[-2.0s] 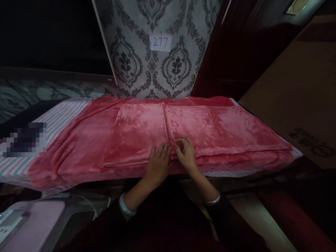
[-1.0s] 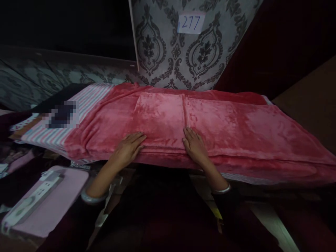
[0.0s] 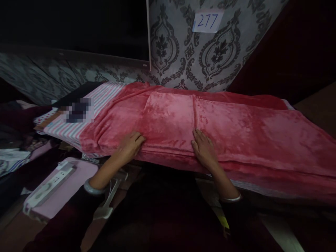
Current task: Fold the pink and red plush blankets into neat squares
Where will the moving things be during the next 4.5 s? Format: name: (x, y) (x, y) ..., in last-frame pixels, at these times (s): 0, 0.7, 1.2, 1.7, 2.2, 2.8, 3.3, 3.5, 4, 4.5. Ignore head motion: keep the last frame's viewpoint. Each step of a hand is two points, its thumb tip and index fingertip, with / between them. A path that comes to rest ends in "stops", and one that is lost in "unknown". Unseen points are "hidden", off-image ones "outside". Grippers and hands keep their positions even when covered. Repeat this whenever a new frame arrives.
left hand: (140, 142)/(144, 144) (171, 153)/(176, 139) (190, 159)/(194, 143) (191, 159)/(197, 145) (169, 138)/(167, 127) (177, 146)/(176, 134) (163, 150)/(161, 137) (156, 139)/(159, 131) (157, 124)/(157, 116) (158, 124)/(158, 116)
right hand: (192, 141)/(191, 131) (191, 140)/(191, 131) (198, 139)/(196, 130) (180, 125)/(183, 116) (184, 126)/(188, 118) (180, 128)/(183, 120) (186, 137)/(189, 128) (187, 135)/(190, 126) (161, 123)/(164, 113) (180, 121)/(185, 113)

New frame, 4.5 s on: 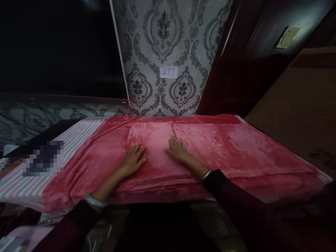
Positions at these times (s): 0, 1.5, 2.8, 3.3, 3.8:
left hand: (143, 156)/(143, 147) (149, 142)/(148, 135) (157, 165)/(158, 154) (128, 155)/(126, 150) (125, 160)/(132, 146)
right hand: (164, 148)/(168, 139) (165, 131)/(168, 126) (171, 160)/(171, 149) (174, 171)/(172, 160) (173, 187)/(171, 163)

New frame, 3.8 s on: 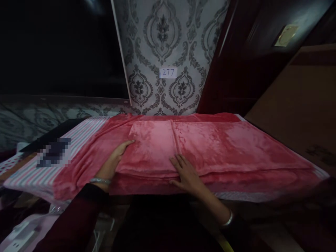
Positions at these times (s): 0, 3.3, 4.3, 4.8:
pink plush blanket: (203, 148) (187, 142) hidden hidden
left hand: (126, 153)/(133, 142) (140, 150)/(139, 140) (162, 160)/(161, 152) (161, 162)/(161, 152)
right hand: (171, 181)/(169, 159) (161, 173)/(159, 162) unknown

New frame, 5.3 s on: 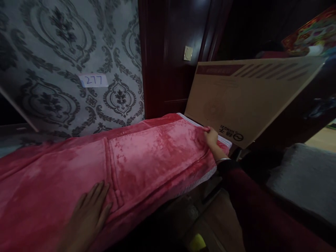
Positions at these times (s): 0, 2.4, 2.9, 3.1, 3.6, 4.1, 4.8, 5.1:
pink plush blanket: (136, 161) (119, 174) (118, 175) (117, 174) (115, 169) (116, 169) (114, 173) (115, 173)
left hand: (105, 203)/(107, 188) (134, 135)/(130, 136) unknown
right hand: (204, 131)/(203, 129) (163, 189)/(147, 176) (154, 195)/(138, 183) (152, 191)/(136, 178) (177, 177)/(173, 170) (183, 162)/(187, 151) (188, 165)/(184, 156) (189, 165)/(186, 154)

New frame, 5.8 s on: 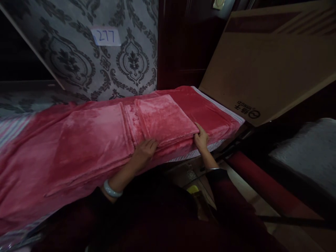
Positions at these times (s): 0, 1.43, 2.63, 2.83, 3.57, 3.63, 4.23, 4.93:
left hand: (152, 149)/(159, 144) (138, 106)/(137, 101) (135, 111)/(134, 105) (135, 111)/(134, 105) (134, 105)/(132, 100) (137, 104)/(134, 98) (148, 112)/(141, 107) (149, 112)/(144, 108)
right hand: (196, 132)/(194, 124) (150, 147)/(145, 137) (160, 105)/(161, 102) (160, 104)/(161, 101) (156, 102)/(155, 98) (152, 104)/(149, 99) (161, 105)/(162, 102) (164, 109)/(163, 105)

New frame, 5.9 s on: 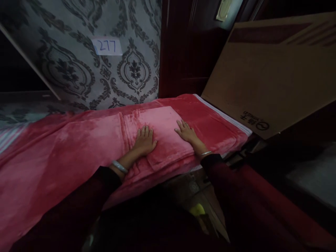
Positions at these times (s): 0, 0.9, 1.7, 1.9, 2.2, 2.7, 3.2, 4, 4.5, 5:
left hand: (156, 141)/(151, 130) (165, 166)/(164, 153) (159, 147)/(159, 144) (152, 138)/(149, 127) (152, 142)/(147, 131) (153, 143)/(149, 132) (146, 130)/(143, 121) (147, 132)/(144, 124) (145, 129)/(141, 120) (146, 130)/(143, 124)
right hand: (175, 129)/(177, 122) (185, 141)/(185, 133) (169, 134)/(165, 127) (151, 133)/(147, 125) (160, 131)/(160, 123) (171, 127)/(173, 120) (147, 125)/(145, 120) (166, 115)/(169, 111) (142, 121)/(139, 115) (167, 114)/(168, 110)

